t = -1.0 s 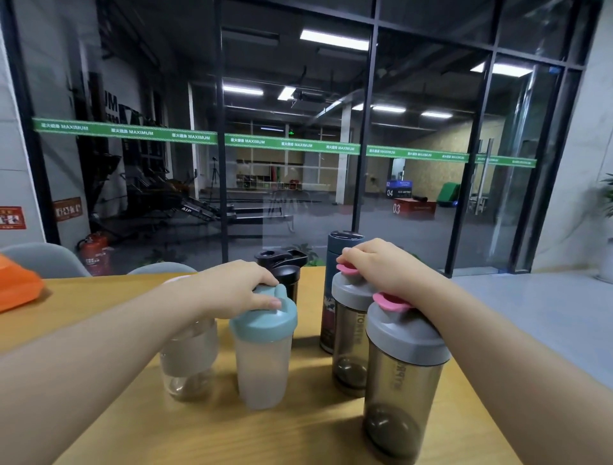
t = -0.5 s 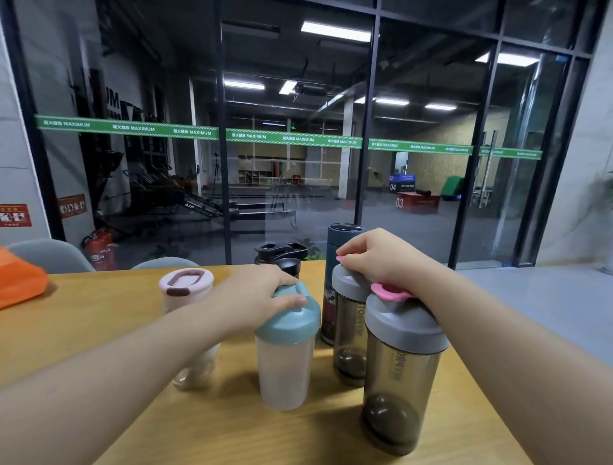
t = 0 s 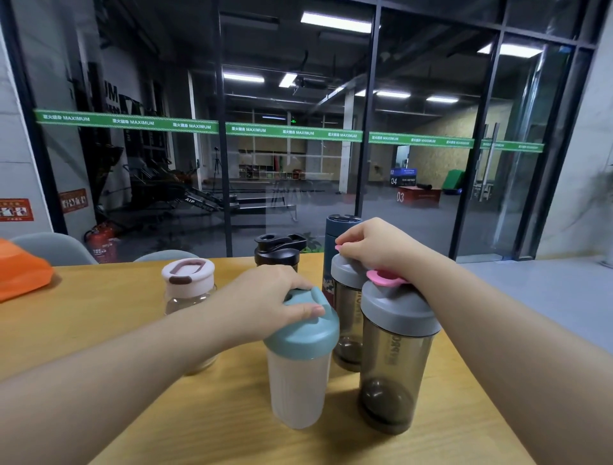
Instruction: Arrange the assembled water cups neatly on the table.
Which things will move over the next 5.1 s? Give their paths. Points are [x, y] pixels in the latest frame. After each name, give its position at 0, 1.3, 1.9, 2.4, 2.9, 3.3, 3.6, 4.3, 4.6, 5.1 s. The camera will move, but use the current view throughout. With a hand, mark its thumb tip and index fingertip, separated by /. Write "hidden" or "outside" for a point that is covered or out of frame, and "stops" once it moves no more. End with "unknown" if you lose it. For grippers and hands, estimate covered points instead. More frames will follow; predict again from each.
clear bottle with pale pink lid and sleeve: [192, 313] [192, 313] [196, 321] [209, 325] [241, 321] [258, 321] [274, 310] [294, 287] stops
black sport shaker bottle: [279, 260] [279, 260] [279, 260] [279, 260] [279, 260] [279, 260] [279, 260] [279, 260] [279, 260] [271, 274]
left hand: [328, 304]/[316, 298] [223, 279]/[173, 254] [219, 276]/[170, 257] [223, 288]/[209, 252] [255, 291]/[264, 273] [279, 294]/[279, 272] [304, 285]/[298, 282] [279, 234]/[278, 234] [285, 237]/[254, 221] [272, 237]/[262, 230]

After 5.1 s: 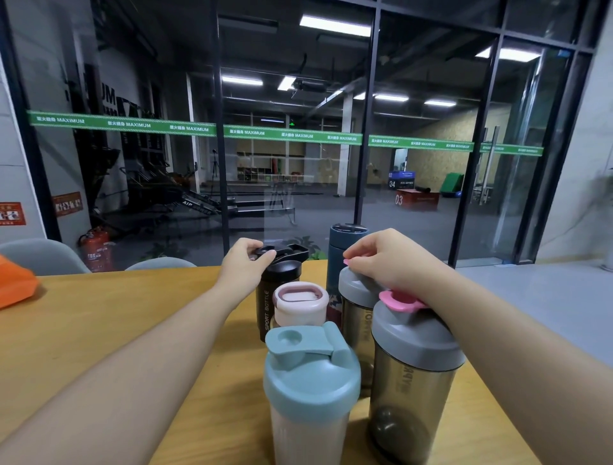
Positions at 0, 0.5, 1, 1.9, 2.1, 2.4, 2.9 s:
translucent shaker with teal lid: [311, 407] [311, 407] [311, 407] [311, 407] [312, 415] [318, 413] [319, 425]
black sport shaker bottle: [271, 292] [271, 300] [271, 304] [293, 279] stops
left hand: [272, 248]/[261, 240] [270, 255]/[269, 246] [276, 260]/[274, 253] [319, 303]/[327, 288] [327, 337]/[339, 308] [332, 338]/[344, 316] [334, 334]/[344, 328]
right hand: [347, 257]/[337, 257] [349, 256]/[339, 256] [349, 258]/[337, 259] [353, 219]/[352, 241] [357, 273]/[358, 260] [346, 266]/[354, 262] [351, 263]/[355, 248]

